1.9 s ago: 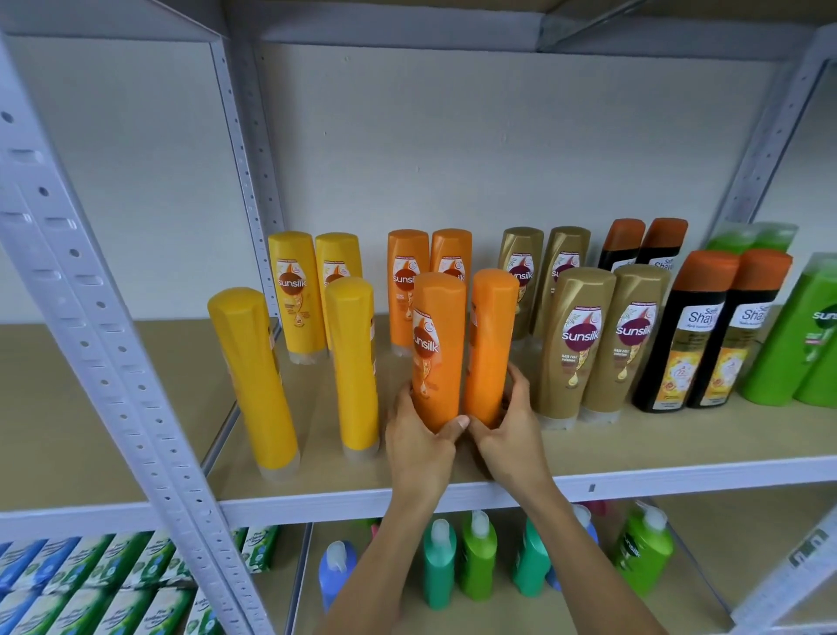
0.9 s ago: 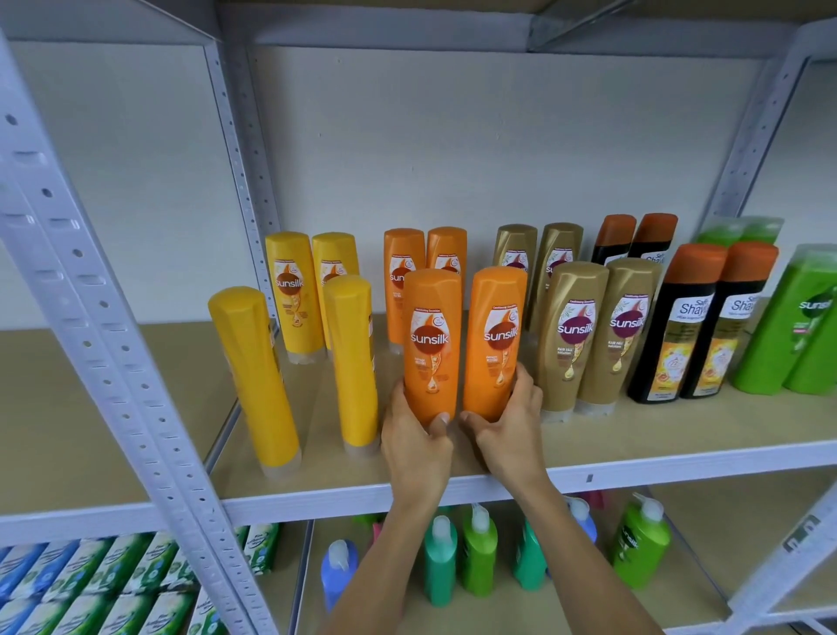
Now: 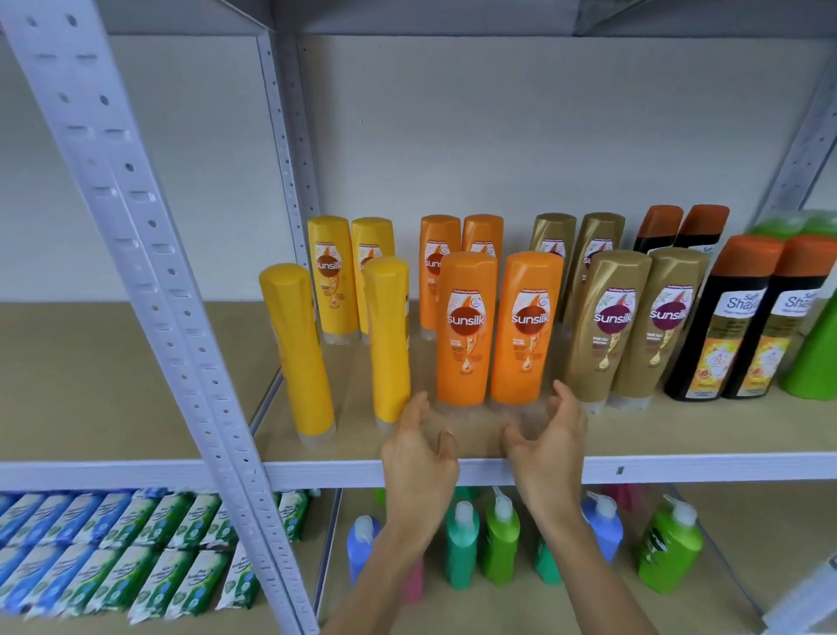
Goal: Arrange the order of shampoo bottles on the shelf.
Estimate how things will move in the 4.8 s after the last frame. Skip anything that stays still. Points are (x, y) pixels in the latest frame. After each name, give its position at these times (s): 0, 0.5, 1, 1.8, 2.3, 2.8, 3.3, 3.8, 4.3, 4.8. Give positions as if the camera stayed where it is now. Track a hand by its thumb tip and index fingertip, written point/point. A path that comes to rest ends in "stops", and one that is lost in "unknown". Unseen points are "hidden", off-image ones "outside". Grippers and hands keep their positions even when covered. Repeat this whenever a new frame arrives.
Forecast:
yellow Sunsilk bottle: (298, 352) (298, 352) (307, 341) (309, 343) (311, 340) (312, 336) (312, 335) (310, 337) (315, 332) (321, 310)
yellow Sunsilk bottle: (388, 342) (388, 342) (394, 335) (386, 339) (380, 335) (378, 333) (372, 334) (373, 335) (375, 328) (373, 307)
left hand: (441, 431)/(421, 389) (338, 416)/(307, 403) (346, 403)/(292, 360) (337, 405)/(293, 363) (336, 399)/(299, 367) (337, 392)/(300, 365) (337, 391)/(297, 364) (337, 394)/(297, 370) (336, 392)/(308, 370) (340, 364)/(313, 345)
right hand: (508, 426)/(556, 380) (385, 420)/(415, 368) (382, 405)/(396, 358) (386, 400)/(389, 366) (374, 395)/(394, 355) (372, 391)/(389, 354) (367, 391)/(389, 354) (366, 395)/(388, 366) (367, 390)/(386, 370) (369, 365)/(390, 345)

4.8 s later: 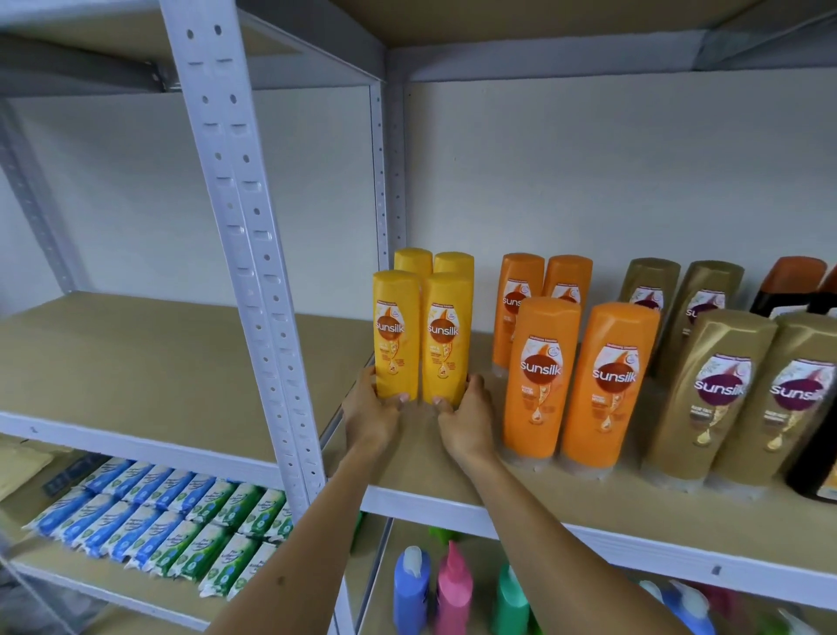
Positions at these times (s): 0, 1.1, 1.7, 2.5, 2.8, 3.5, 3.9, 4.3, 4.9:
orange Sunsilk bottle: (540, 380) (540, 380) (540, 380) (540, 380) (542, 378) (537, 356) (527, 338) (523, 333) (520, 332)
orange Sunsilk bottle: (608, 388) (608, 388) (608, 388) (608, 388) (608, 388) (585, 362) (572, 344) (568, 336) (567, 334)
yellow Sunsilk bottle: (396, 338) (406, 321) stops
left hand: (408, 392)/(385, 370) (416, 370)/(402, 359) (405, 375)/(400, 379) (479, 448)/(464, 428) (546, 447)/(504, 412) (549, 413)/(517, 382) (538, 389)/(509, 362) (534, 382)/(502, 362) (532, 378)/(502, 361)
right hand: (436, 397)/(459, 379) (441, 378)/(462, 365) (444, 384)/(461, 376) (546, 478)/(540, 461) (613, 476)/(650, 431) (570, 421)/(598, 391) (556, 396)/(584, 374) (552, 386)/(577, 368) (553, 382)/(574, 365)

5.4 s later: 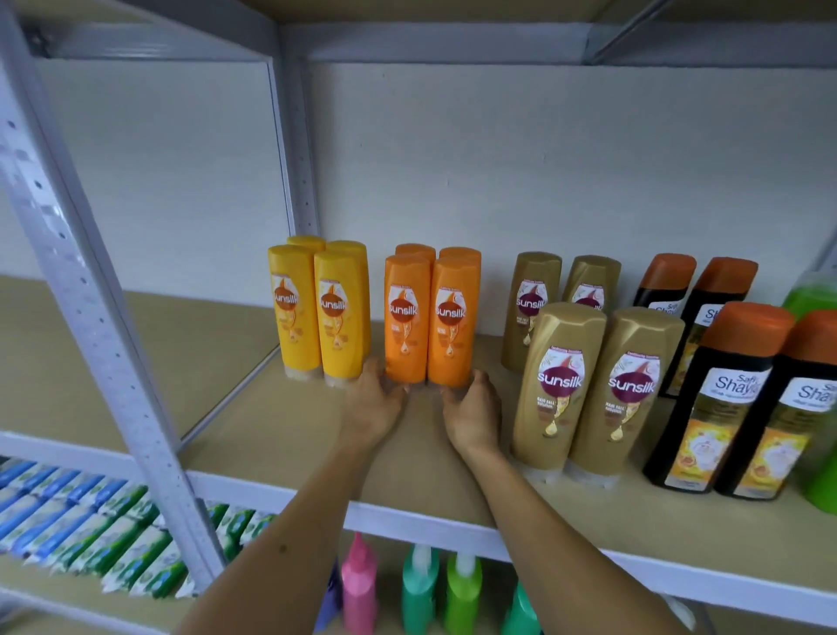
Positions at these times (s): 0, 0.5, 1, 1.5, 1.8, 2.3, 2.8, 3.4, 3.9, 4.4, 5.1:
gold Sunsilk bottle: (556, 390) (556, 390) (556, 390) (546, 370) (535, 350) (533, 340) stops
gold Sunsilk bottle: (624, 395) (624, 395) (624, 395) (608, 376) (597, 356) (588, 343) (588, 340) (588, 340) (586, 339) (587, 339) (593, 343)
left hand: (410, 382)/(392, 367) (426, 442)/(422, 430) (545, 468)/(501, 421) (540, 436)/(508, 405) (535, 408)/(505, 385) (531, 398)/(507, 377) (533, 392)/(509, 379) (525, 392)/(501, 380) (523, 391)/(499, 387) (512, 395)/(502, 392) (665, 471)/(647, 450)
right hand: (445, 389)/(462, 377) (458, 473)/(470, 443) (603, 487)/(638, 455) (587, 442)/(611, 427) (579, 418)/(604, 403) (572, 405)/(601, 384) (569, 404)/(593, 387) (572, 404)/(593, 392) (571, 405)/(589, 394) (576, 407)/(587, 401) (729, 514)/(718, 509)

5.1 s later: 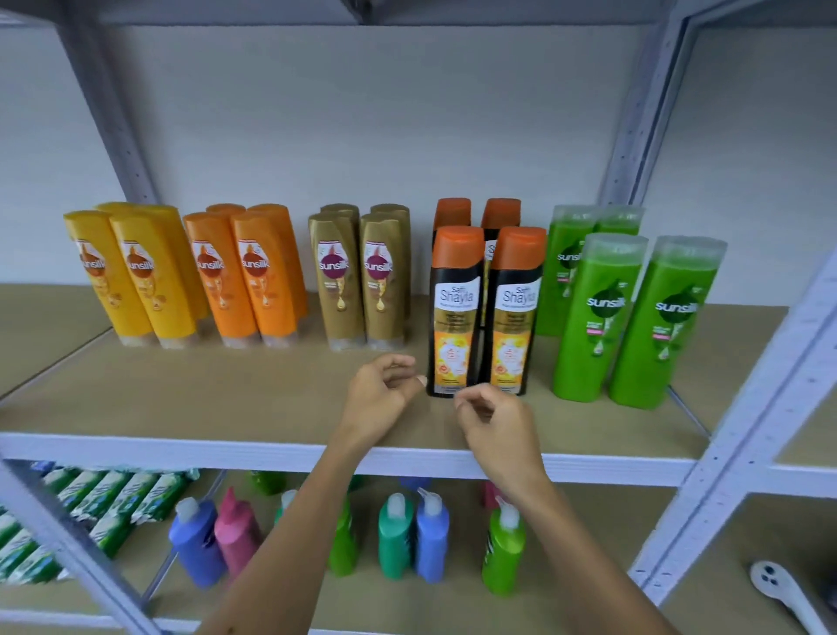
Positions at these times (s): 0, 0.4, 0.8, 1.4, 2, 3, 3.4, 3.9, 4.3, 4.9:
black Safi Shayla bottle with orange cap: (455, 312) (454, 312) (453, 297) (453, 281) stops
black Safi Shayla bottle with orange cap: (513, 312) (511, 313) (503, 301) (498, 283) stops
green Sunsilk bottle with clear cap: (598, 317) (598, 317) (598, 317) (598, 317) (598, 317) (598, 317) (592, 315) (570, 300) (565, 292) (559, 288)
green Sunsilk bottle with clear cap: (664, 322) (664, 322) (664, 322) (664, 322) (664, 322) (664, 322) (657, 321) (630, 306) (615, 294) (608, 287)
left hand: (423, 380)/(415, 365) (453, 374)/(426, 356) (451, 352)/(431, 340) (452, 329)/(433, 320) (452, 329)/(431, 321) (529, 379)/(516, 375) (604, 387)/(566, 338) (582, 357)/(550, 335) (576, 343)/(546, 324) (570, 336)/(544, 317)
right hand: (459, 404)/(451, 402) (506, 383)/(537, 353) (499, 360)/(513, 354) (497, 333)/(500, 335) (495, 331)/(498, 334) (609, 399)/(609, 378) (642, 386)/(690, 356) (624, 364)/(643, 340) (618, 348)/(629, 329) (609, 337)/(623, 320)

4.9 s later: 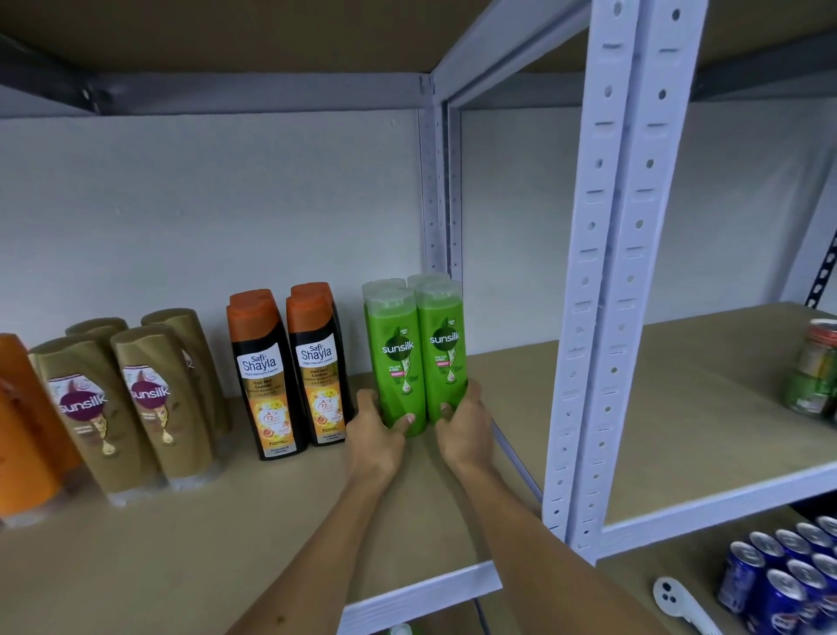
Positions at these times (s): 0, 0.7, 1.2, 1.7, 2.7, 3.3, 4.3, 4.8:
green Sunsilk bottle with clear cap: (396, 363) (401, 361) (413, 363) (413, 363) hidden hidden hidden hidden
left hand: (411, 416)/(381, 400) (399, 428)/(377, 410) (357, 548)/(365, 526) outside outside outside outside outside
right hand: (449, 408)/(461, 386) (453, 417)/(465, 392) (401, 524)/(407, 515) outside outside outside outside outside

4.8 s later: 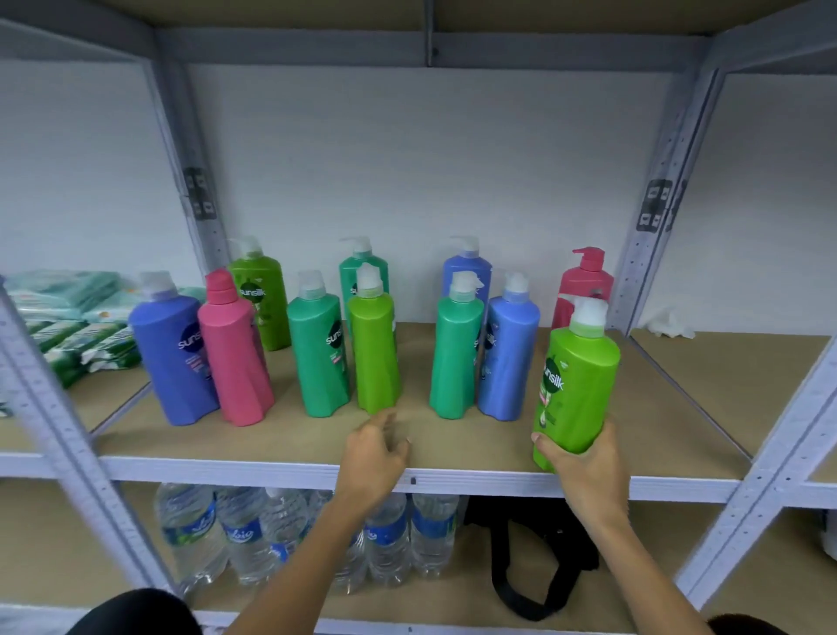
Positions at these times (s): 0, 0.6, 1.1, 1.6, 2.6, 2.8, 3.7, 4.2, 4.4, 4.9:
lime green pump bottle: (574, 391) (350, 386) (311, 381) (255, 355) (242, 361) stops
pink pump bottle: (234, 356) (234, 356) (236, 348) (180, 384) (458, 391) (561, 391) (637, 366) stops
teal pump bottle: (456, 352) (456, 352) (456, 352) (456, 352) (456, 352) (456, 352) (456, 352) (456, 352) (456, 352) (438, 331)
left hand: (405, 436)/(393, 409) (240, 413)/(215, 401) (259, 392)/(220, 388) (209, 437)/(165, 409) (480, 457)/(440, 425) (578, 457)/(533, 424) (620, 448)/(588, 406) (426, 445)/(431, 452) (353, 439)/(356, 451) (379, 404)/(339, 381)
right hand: (534, 434)/(576, 420) (311, 444)/(360, 410) (290, 454)/(326, 389) (232, 423)/(269, 384) (563, 459)/(573, 457) (638, 449)/(649, 460) (657, 458)/(648, 454) (462, 422)/(475, 397) (430, 406)/(460, 387) (411, 384)/(448, 363)

